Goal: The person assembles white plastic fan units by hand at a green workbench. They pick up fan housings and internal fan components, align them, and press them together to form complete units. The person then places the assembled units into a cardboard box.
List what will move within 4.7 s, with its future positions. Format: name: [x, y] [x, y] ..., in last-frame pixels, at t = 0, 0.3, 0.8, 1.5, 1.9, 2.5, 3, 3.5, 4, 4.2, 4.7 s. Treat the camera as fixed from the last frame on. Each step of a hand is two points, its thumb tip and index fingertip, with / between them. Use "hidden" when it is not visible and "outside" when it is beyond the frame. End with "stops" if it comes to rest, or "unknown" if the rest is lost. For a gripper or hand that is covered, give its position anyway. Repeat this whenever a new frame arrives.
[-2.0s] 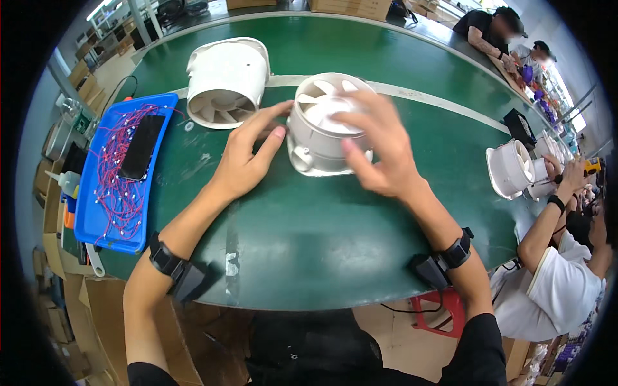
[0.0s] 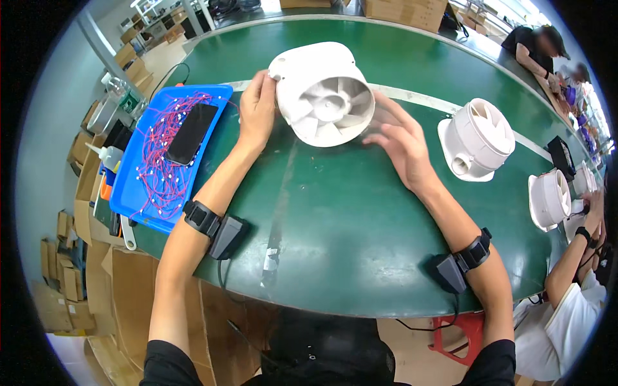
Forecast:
white plastic fan unit: [322, 95] [350, 107] [381, 107] [361, 131] [360, 134] [358, 137] [361, 139] [359, 139] [358, 139] [355, 139] [350, 139]
left hand: [276, 79]/[279, 67] [297, 106]/[308, 94] [334, 114]/[324, 101] [334, 115]/[327, 83] [317, 113]/[330, 95] [350, 161]/[338, 86] [353, 159]/[359, 103] [354, 160]/[358, 102] [351, 155]/[352, 95] [347, 154]/[349, 96] [301, 96]/[298, 64]
right hand: [385, 124]/[372, 93] [368, 139]/[385, 90] [415, 112]/[406, 92] [376, 144]/[395, 87] [367, 139]/[392, 82] [376, 177]/[387, 94] [375, 175]/[386, 93] unknown

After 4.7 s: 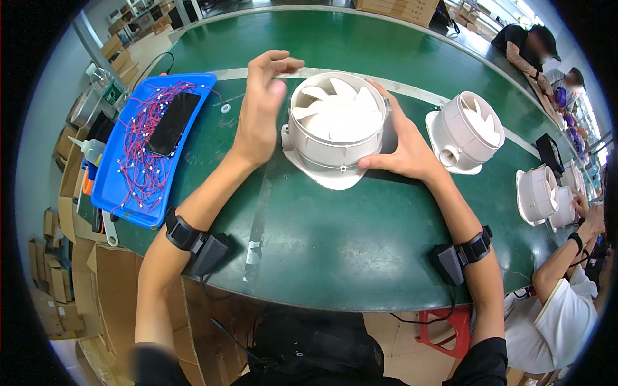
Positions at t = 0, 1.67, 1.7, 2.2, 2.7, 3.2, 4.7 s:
white plastic fan unit: [335, 128] [332, 143] [333, 143] [328, 145] [333, 147] [348, 127] [377, 97]
left hand: [286, 82]/[284, 50] [296, 189]/[332, 122] [296, 189]/[332, 123] unknown
right hand: [358, 166]/[369, 83] [347, 157]/[371, 85] [346, 157]/[371, 84] [344, 158]/[371, 84] [345, 151]/[374, 85] [361, 110]/[385, 75] [426, 77]/[389, 78]

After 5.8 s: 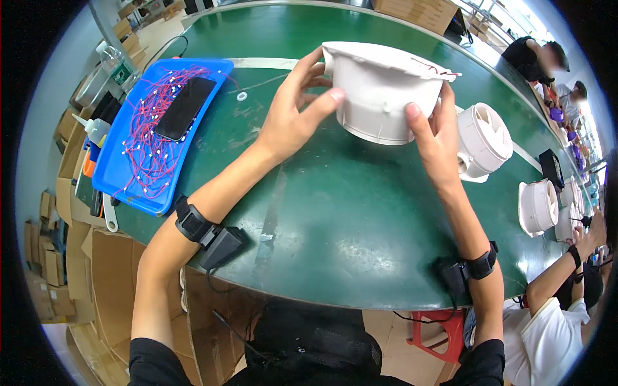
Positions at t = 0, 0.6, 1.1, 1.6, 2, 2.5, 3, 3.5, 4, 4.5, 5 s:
white plastic fan unit: [386, 93] [371, 101] [372, 98] [374, 94] [361, 111] [387, 133] [498, 243] stops
left hand: [340, 94]/[320, 48] [322, 75]/[314, 63] [313, 72]/[309, 55] [324, 69]/[325, 73] [311, 105]/[295, 145] [327, 161]/[356, 104] [393, 268]/[412, 255] [137, 289]/[141, 297] [232, 295]/[230, 295] [257, 273]/[257, 270] [254, 276]/[255, 274]
right hand: [406, 104]/[428, 70] [401, 106]/[408, 78] [390, 118]/[421, 74] [431, 91]/[408, 89] [435, 86]/[402, 94] [386, 189]/[379, 171] [438, 269]/[462, 222] [380, 314]/[371, 292] [313, 307]/[298, 253] [324, 299]/[299, 257] unknown

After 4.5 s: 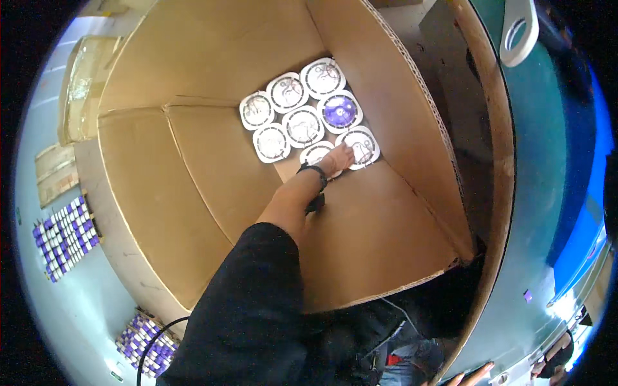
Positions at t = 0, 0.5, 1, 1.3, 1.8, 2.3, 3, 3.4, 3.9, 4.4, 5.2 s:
white plastic fan unit: [318, 158] [318, 158] [325, 158] [325, 159] [322, 158] [306, 188] [195, 329] outside hidden hidden hidden
white plastic fan unit: [358, 148] [358, 148] [363, 147] [362, 147] [358, 148] [347, 148] outside [553, 355] [576, 324] stops
left hand: [347, 161]/[350, 157] [341, 157]/[344, 156] [347, 162]/[349, 159] [343, 161]/[343, 159] [346, 164]/[344, 161] [322, 171]/[333, 161] outside unknown

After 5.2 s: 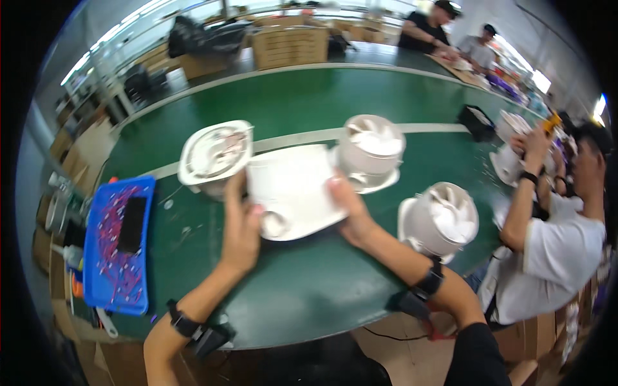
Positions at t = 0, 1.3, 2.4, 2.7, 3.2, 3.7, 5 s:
white plastic fan unit: [293, 191] [295, 207] [280, 209] [278, 214] [280, 204] [285, 205] [297, 197]
left hand: [259, 208]/[240, 168] [263, 209]/[250, 179] [293, 236]/[236, 176] [280, 236]/[242, 182] [237, 207]/[270, 192] [250, 220]/[264, 190] [273, 224]/[259, 186]
right hand: [328, 180]/[317, 165] [306, 222]/[321, 158] [304, 229]/[316, 156] [321, 213]/[318, 164] [346, 186]/[328, 180] [347, 187]/[328, 170] [342, 174]/[323, 173]

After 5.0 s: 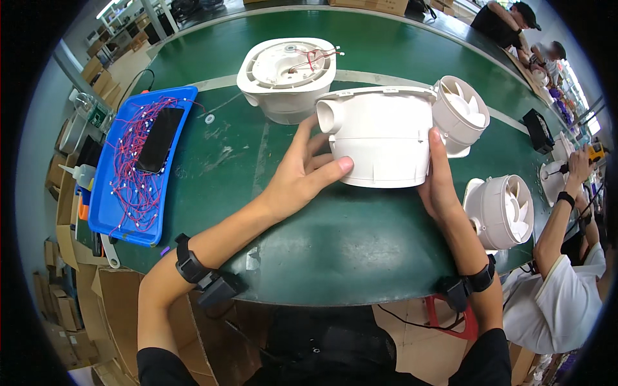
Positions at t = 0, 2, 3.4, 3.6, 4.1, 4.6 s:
white plastic fan unit: [378, 136] [377, 162] [382, 129] [375, 99] stops
white plastic fan unit: [287, 79] [287, 79] [287, 79] [287, 79] [261, 125] [375, 133]
left hand: [346, 160]/[331, 114] [328, 166]/[327, 130] [340, 156]/[342, 118] [315, 120]/[325, 87] [235, 76]/[238, 60] [326, 124]/[318, 75]
right hand: [434, 127]/[403, 121] [436, 138]/[420, 112] [452, 118]/[428, 143] [446, 127]/[424, 121] [377, 193]/[376, 129] [410, 184]/[406, 121]

